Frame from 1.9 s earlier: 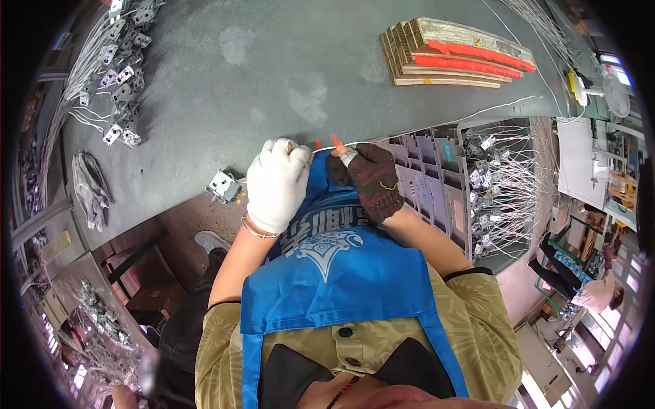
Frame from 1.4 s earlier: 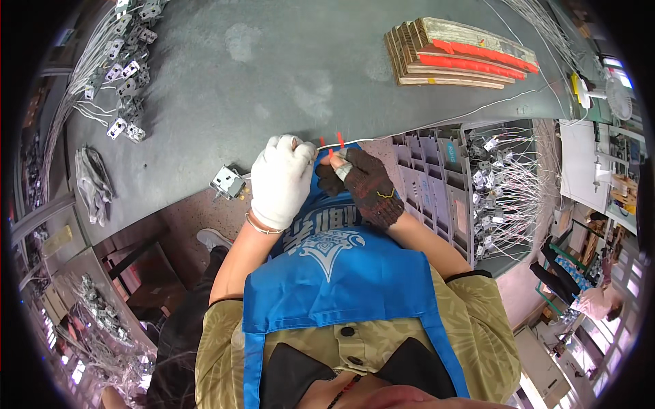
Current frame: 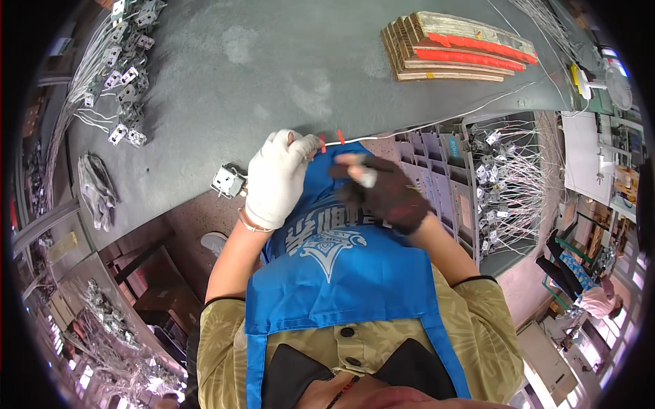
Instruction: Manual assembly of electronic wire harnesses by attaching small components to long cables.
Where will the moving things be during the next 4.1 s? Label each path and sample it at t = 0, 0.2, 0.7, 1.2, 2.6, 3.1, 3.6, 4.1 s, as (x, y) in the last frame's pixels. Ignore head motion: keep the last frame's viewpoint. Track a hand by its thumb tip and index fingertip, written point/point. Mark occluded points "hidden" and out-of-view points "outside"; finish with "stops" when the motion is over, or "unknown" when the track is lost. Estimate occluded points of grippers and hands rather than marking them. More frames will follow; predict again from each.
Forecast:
metal thermostat with long wire: (228, 181) (231, 174) (221, 162) (241, 147) (446, 144) (440, 136) (458, 141) (467, 206)
small piece of red tape: (342, 140) (345, 149) (358, 143) (385, 120) (418, 145) (434, 136) hidden hidden
left hand: (307, 156)/(317, 143) (311, 159)/(317, 148) (342, 149)/(350, 141) (349, 128)/(376, 107) (394, 155)/(414, 146) (383, 146)/(404, 130) (398, 154)/(404, 148) (403, 163)/(409, 158)
right hand: (361, 155)/(345, 157) (509, 132)/(485, 108) (577, 157)/(568, 132) (583, 148)/(578, 131) (617, 183)/(613, 163) (594, 171)/(590, 155) (500, 145)/(492, 132) (529, 199)/(530, 194)

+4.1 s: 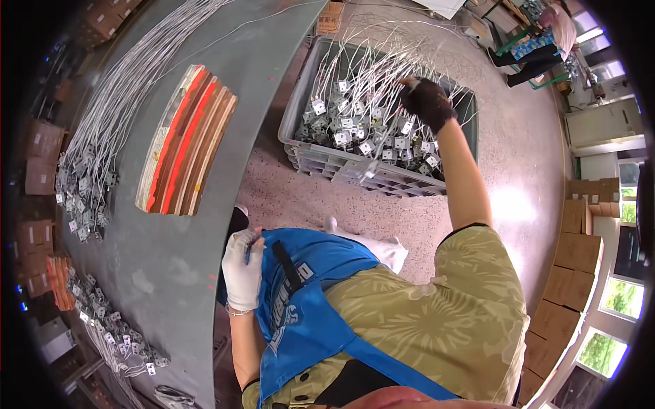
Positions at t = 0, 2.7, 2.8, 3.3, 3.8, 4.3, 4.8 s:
bunch of three wired thermostats: hidden hidden hidden hidden (70, 161) (82, 148) (43, 160)
left hand: (259, 241)/(256, 234) (74, 162)/(73, 153) (59, 153)/(60, 149) (92, 136)/(93, 135) (92, 136)/(95, 136) (97, 135)/(100, 134) (62, 137)/(63, 138)
right hand: (400, 92)/(397, 88) (210, 60)/(212, 63) (216, 55)/(217, 58) (224, 58)/(228, 60) (214, 62)/(217, 60) (219, 59)/(220, 57) (219, 54)/(218, 55)

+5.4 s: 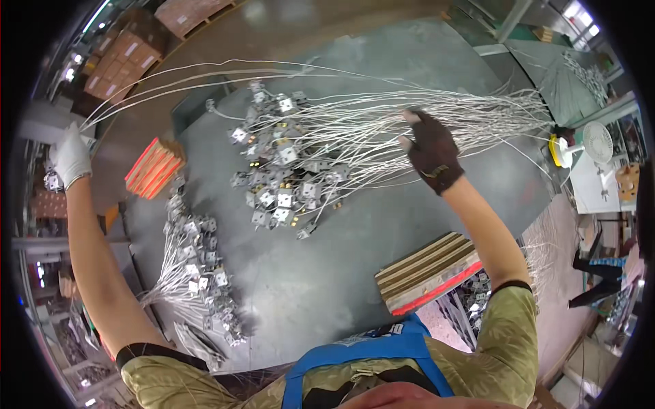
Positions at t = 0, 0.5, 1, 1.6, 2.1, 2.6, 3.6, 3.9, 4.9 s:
bunch of three wired thermostats: (54, 172) (54, 341) (256, 305) (322, 275) (313, 293) (311, 298) (310, 295) (302, 290) (302, 290)
pair of wired thermostats: (211, 104) (211, 104) (211, 104) (211, 104) (211, 104) (211, 104) (211, 104) (211, 104) (202, 126)
left hand: (73, 135)/(73, 129) (51, 296)/(40, 287) (261, 291)/(259, 286) (326, 276)/(327, 263) (328, 276)/(329, 266) (331, 275)/(331, 265) (333, 265)/(332, 252) (271, 187)/(272, 179) (228, 131)/(230, 128)
right hand: (400, 139)/(407, 115) (143, 92)/(145, 49) (425, 73)/(431, 67) (466, 159)/(462, 157) (491, 136)/(490, 136) (477, 131)/(483, 134) (461, 131)/(459, 129) (464, 129)/(463, 129) (448, 128)/(448, 128)

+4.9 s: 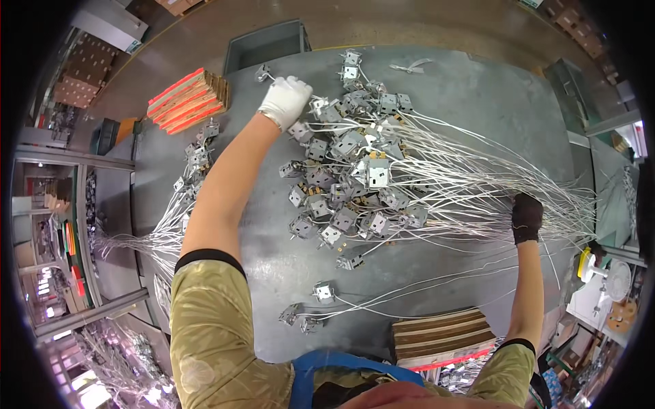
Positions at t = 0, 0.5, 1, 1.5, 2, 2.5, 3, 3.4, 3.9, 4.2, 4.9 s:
pair of wired thermostats: (264, 74) (115, 43) hidden hidden (307, 314) (299, 316) (299, 316) hidden hidden hidden hidden
large bundle of wired thermostats: (363, 164) (363, 164) (363, 164) (363, 164) (363, 164) (363, 164) (361, 168) (339, 225) (354, 256) stops
metal thermostat with long wire: hidden hidden hidden hidden hidden hidden hidden hidden (307, 336) (295, 323) (269, 389)
left hand: (295, 93)/(298, 91) (134, 49)/(138, 41) unknown
right hand: (517, 201)/(517, 202) (522, 208)/(521, 208) (291, 146)/(293, 88) outside (564, 226)/(564, 221) (496, 144)/(501, 129) (384, 101)/(387, 105) (353, 154)/(357, 144) (484, 241)/(485, 232) (462, 393)/(467, 374) (413, 368)/(396, 361)

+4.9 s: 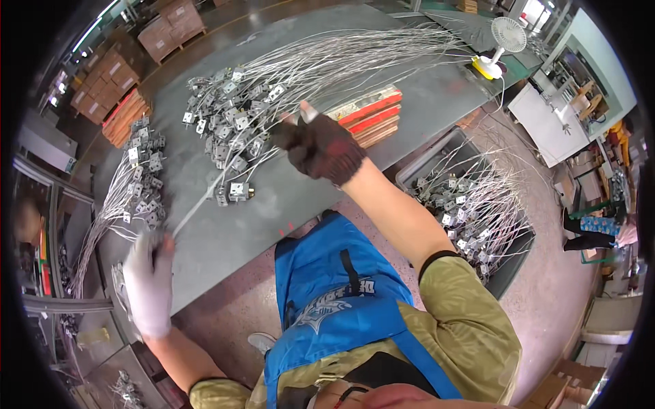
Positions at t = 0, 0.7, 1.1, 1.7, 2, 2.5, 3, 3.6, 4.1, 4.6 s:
metal thermostat with long wire: (176, 231) (199, 247) (207, 253) (210, 255) (220, 259) (216, 243) (218, 241) (219, 238) (221, 247) (220, 277)
left hand: (164, 245)/(160, 246) (241, 234)/(241, 227) (279, 229)/(272, 227) (268, 227)/(264, 224) (272, 230)/(269, 226) (265, 230)/(262, 228) (270, 231)/(266, 228) (265, 230)/(262, 228) (273, 231)/(269, 227) (282, 238)/(276, 235)
right hand: (297, 104)/(281, 116) (464, 121)/(457, 125) (445, 122)/(446, 118) (440, 121)/(447, 127) (447, 122)/(449, 123) (450, 120)/(453, 122) (449, 115)/(455, 119) (450, 112)/(455, 118) (450, 112)/(455, 116) (455, 110)/(462, 113)

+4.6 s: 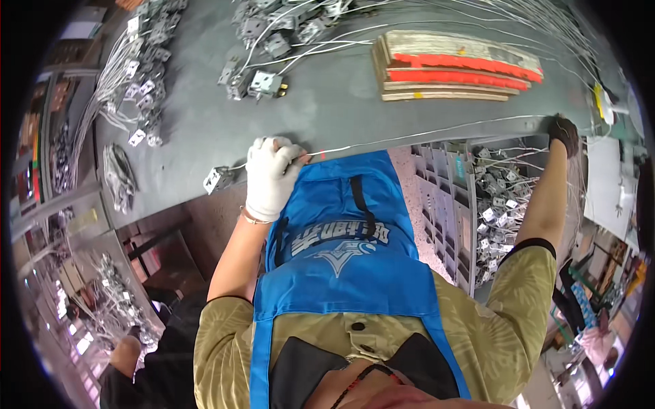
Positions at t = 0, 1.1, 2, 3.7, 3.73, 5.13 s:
small piece of red tape: hidden hidden (515, 85) (338, 158) (338, 158) (321, 164)
right hand: (558, 114)/(561, 121) (559, 115)/(562, 121) (518, 84)/(510, 85) (335, 158)/(334, 163) (335, 158)/(334, 162) (321, 169)/(313, 171)

